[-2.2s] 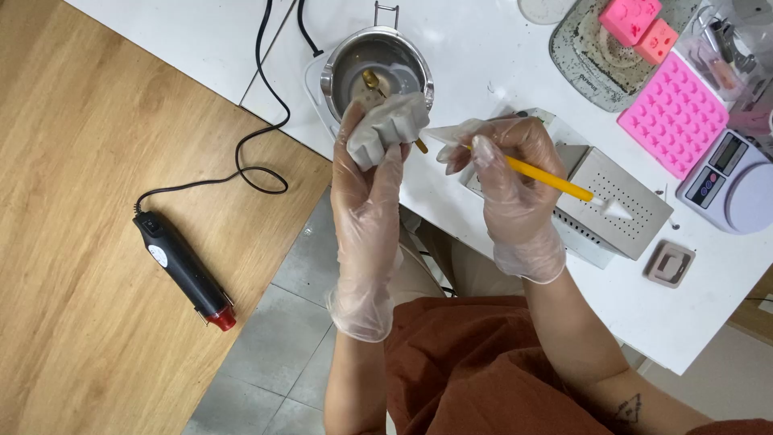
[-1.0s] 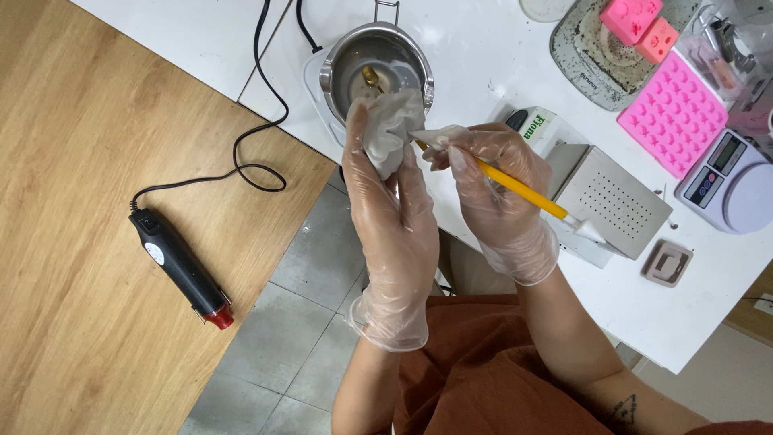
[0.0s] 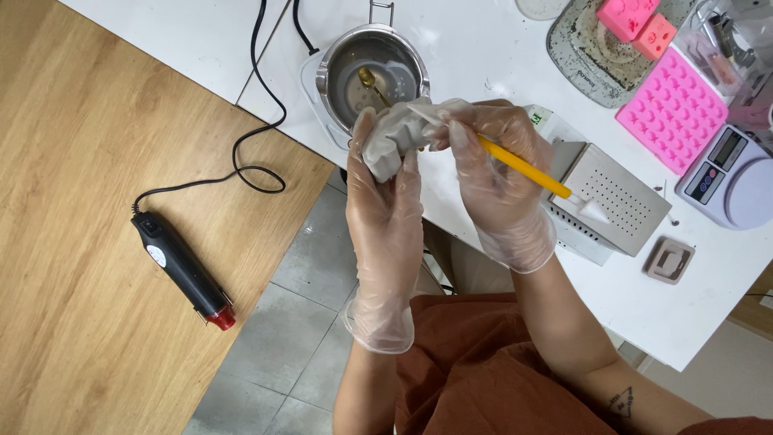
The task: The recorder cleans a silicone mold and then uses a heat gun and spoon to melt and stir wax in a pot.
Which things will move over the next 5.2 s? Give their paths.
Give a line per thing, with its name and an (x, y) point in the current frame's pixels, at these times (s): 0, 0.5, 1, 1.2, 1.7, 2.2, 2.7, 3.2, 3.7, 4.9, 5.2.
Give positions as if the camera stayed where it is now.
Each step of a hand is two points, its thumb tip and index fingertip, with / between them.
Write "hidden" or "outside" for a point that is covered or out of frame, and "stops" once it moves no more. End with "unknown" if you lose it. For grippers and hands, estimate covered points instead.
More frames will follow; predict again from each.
translucent white silicone mold: (399, 135) (473, 162) (583, 286) (558, 289) (552, 419) outside outside outside (456, 314) (343, 167) (344, 163)
yellow-handled sculpting tool: (517, 163) (633, 232) outside (762, 312) outside outside outside outside (643, 367) (477, 205) (474, 200)
left hand: (410, 158)/(367, 111) (506, 215)/(457, 112) (599, 328)/(566, 213) (581, 328)/(535, 215) outside/(538, 327) outside outside outside (375, 388)/(407, 237) (294, 202)/(335, 139) (293, 187)/(341, 139)
right hand: (456, 128)/(461, 135) (594, 198)/(593, 199) outside/(728, 294) (730, 293)/(705, 278) (694, 418)/(702, 398) outside outside outside (573, 340)/(591, 339) (424, 187)/(433, 183) (425, 183)/(436, 181)

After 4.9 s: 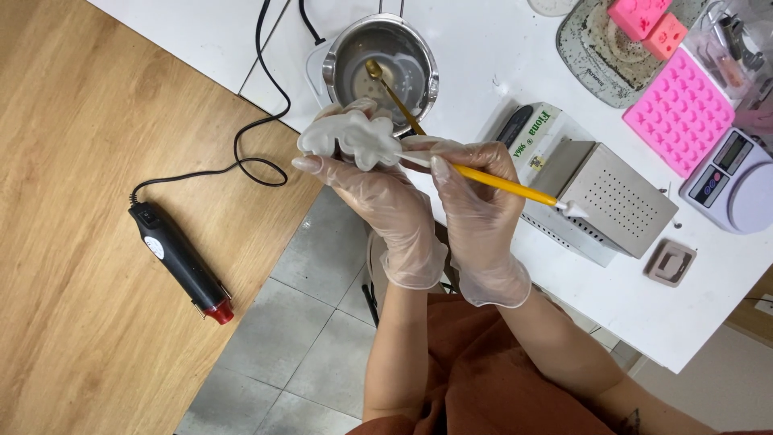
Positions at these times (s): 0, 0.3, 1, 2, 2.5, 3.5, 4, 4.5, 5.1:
yellow-handled sculpting tool: (493, 181) (489, 177) (484, 160) (468, 141) (464, 139) (464, 133) (462, 130) (460, 130) (466, 128)
left hand: (298, 171)/(342, 109) (296, 158)/(348, 111) (309, 137)/(335, 96) (297, 132)/(295, 115) (312, 135)/(304, 108) (305, 122)/(335, 103) (307, 130)/(330, 108) (327, 132)/(330, 111) (318, 136)/(334, 115)
right hand: (437, 161)/(446, 157) (438, 159)/(448, 156) (426, 148)/(434, 139) (412, 135)/(422, 128) (410, 133)/(417, 127) (410, 129)/(414, 124) (407, 125)/(412, 120) (406, 126)/(410, 119) (417, 122)/(420, 119)

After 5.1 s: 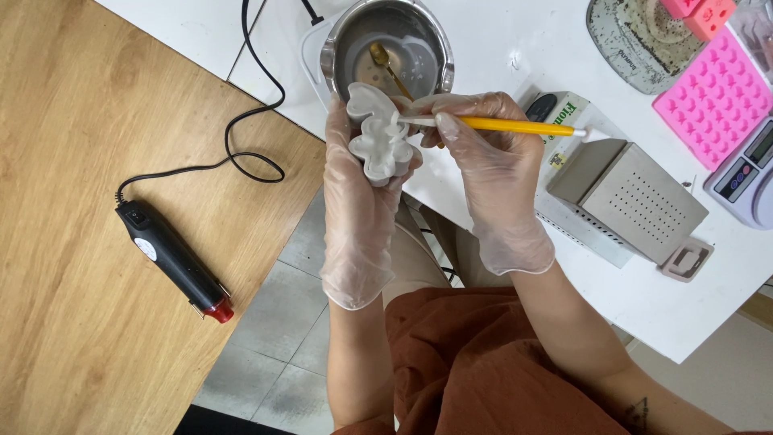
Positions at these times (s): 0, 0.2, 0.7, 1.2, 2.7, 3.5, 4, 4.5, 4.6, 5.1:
translucent white silicone mold: (379, 132) (380, 130) (393, 143) (389, 130) (522, 264) outside outside (262, 316) (249, 293) (235, 266)
yellow-handled sculpting tool: (501, 126) (505, 126) (541, 155) (511, 144) (646, 171) (664, 281) (609, 243) (504, 239) (463, 184) (383, 64)
left hand: (329, 129)/(343, 97) (328, 131)/(344, 94) (341, 130)/(357, 90) (338, 151)/(357, 85) (454, 213)/(571, 139) outside outside (184, 337)/(237, 293) (182, 306)/(231, 269) (177, 271)/(216, 244)
right hand: (444, 117)/(446, 112) (448, 117)/(451, 112) (476, 149)/(483, 146) (442, 135)/(452, 114) (594, 142)/(592, 130) (659, 259)/(648, 240) (608, 223)/(621, 211) (481, 231)/(460, 203) (440, 182)/(436, 157) (371, 64)/(388, 51)

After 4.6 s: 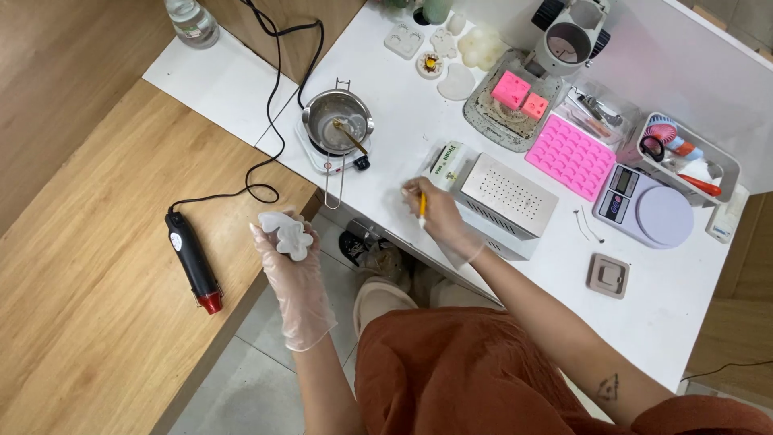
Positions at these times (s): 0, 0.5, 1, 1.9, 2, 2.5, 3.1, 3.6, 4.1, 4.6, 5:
translucent white silicone mold: (286, 234) (278, 244) (278, 239) (286, 236) (294, 221) (317, 169) (322, 173) (324, 166) (295, 178) (331, 173) (347, 168)
yellow-handled sculpting tool: (423, 203) (378, 163) (385, 170) (370, 165) (370, 167) (369, 165) (377, 176) (353, 174) (403, 188) (399, 168) (403, 154)
stainless steel melting pot: (336, 121) (336, 121) (336, 121) (336, 121) (336, 121) (332, 105) (332, 102) (313, 99) (318, 93) stops
left hand: (251, 230)/(281, 213) (246, 241)/(271, 228) (245, 234)/(272, 222) (255, 229)/(284, 220) (263, 212)/(292, 204) (294, 152)/(323, 152) (297, 158)/(322, 156) (297, 154)/(323, 151) (258, 165)/(296, 160) (310, 151)/(337, 143) (344, 154)/(350, 149)
right hand: (405, 196)/(405, 191) (372, 164)/(380, 156) (378, 168)/(381, 162) (359, 161)/(374, 154) (359, 161)/(373, 155) (358, 157)/(371, 153) (366, 161)/(377, 168) (343, 171)/(349, 168) (388, 168)/(382, 180) (375, 144)/(372, 156) (365, 156)/(378, 157)

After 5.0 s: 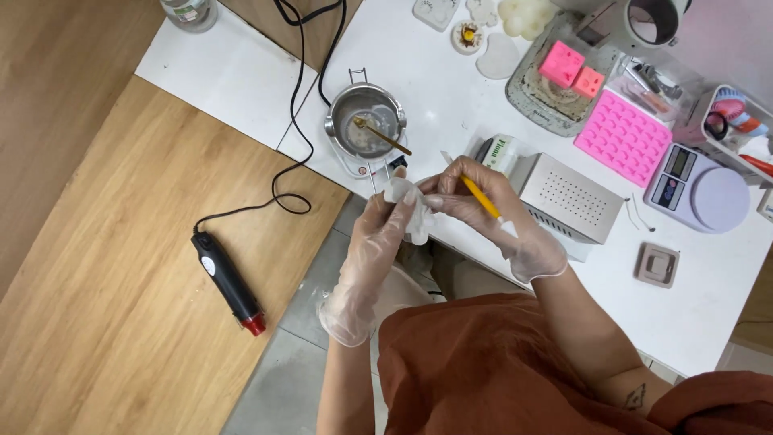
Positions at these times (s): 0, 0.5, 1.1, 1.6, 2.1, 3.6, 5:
translucent white silicone mold: (409, 209) (415, 189) (440, 176) (437, 183) (438, 183) (448, 178) (396, 163)
yellow-handled sculpting tool: (478, 196) (481, 164) (508, 164) (505, 169) (497, 178) (518, 170) (460, 170)
left hand: (406, 196)/(402, 174) (414, 182)/(407, 158) (426, 182)/(416, 144) (426, 185)/(424, 147) (410, 193)/(416, 160) (437, 181)/(439, 168) (418, 186)/(381, 134)
right hand: (433, 200)/(447, 197) (436, 174)/(452, 172) (459, 167)/(480, 163) (456, 175)/(481, 172) (458, 179)/(479, 175) (470, 169)/(495, 165) (419, 161)/(438, 159)

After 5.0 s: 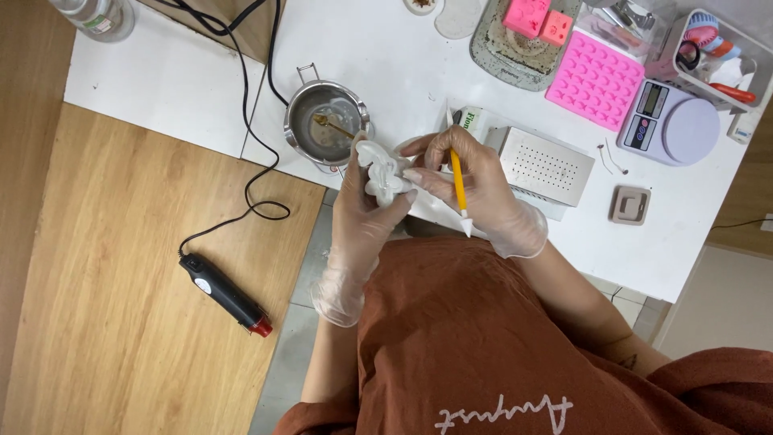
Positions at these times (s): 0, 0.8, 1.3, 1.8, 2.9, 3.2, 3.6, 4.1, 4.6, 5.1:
translucent white silicone mold: (383, 172) (342, 163) (328, 163) (345, 173) (305, 158) (313, 154) (322, 154) (326, 157) (320, 159) (319, 157)
yellow-handled sculpting tool: (458, 178) (405, 158) (402, 142) (377, 139) (417, 174) (409, 186) (404, 173) (396, 169) (389, 165) (385, 155)
left hand: (411, 194)/(361, 132) (347, 175)/(356, 157) (356, 176)/(331, 149) (360, 190)/(329, 154) (266, 145)/(296, 100) (275, 135)/(302, 105) (280, 148)/(312, 116) (283, 153)/(313, 123) (287, 150)/(311, 122) (292, 150)/(312, 123)
right hand: (411, 171)/(432, 166) (375, 161)/(385, 157) (381, 140)/(387, 137) (351, 139)/(344, 139) (384, 168)/(391, 167) (374, 185)/(380, 177) (371, 170)/(379, 166) (363, 165)/(370, 162) (357, 162)/(364, 160) (355, 151)/(363, 152)

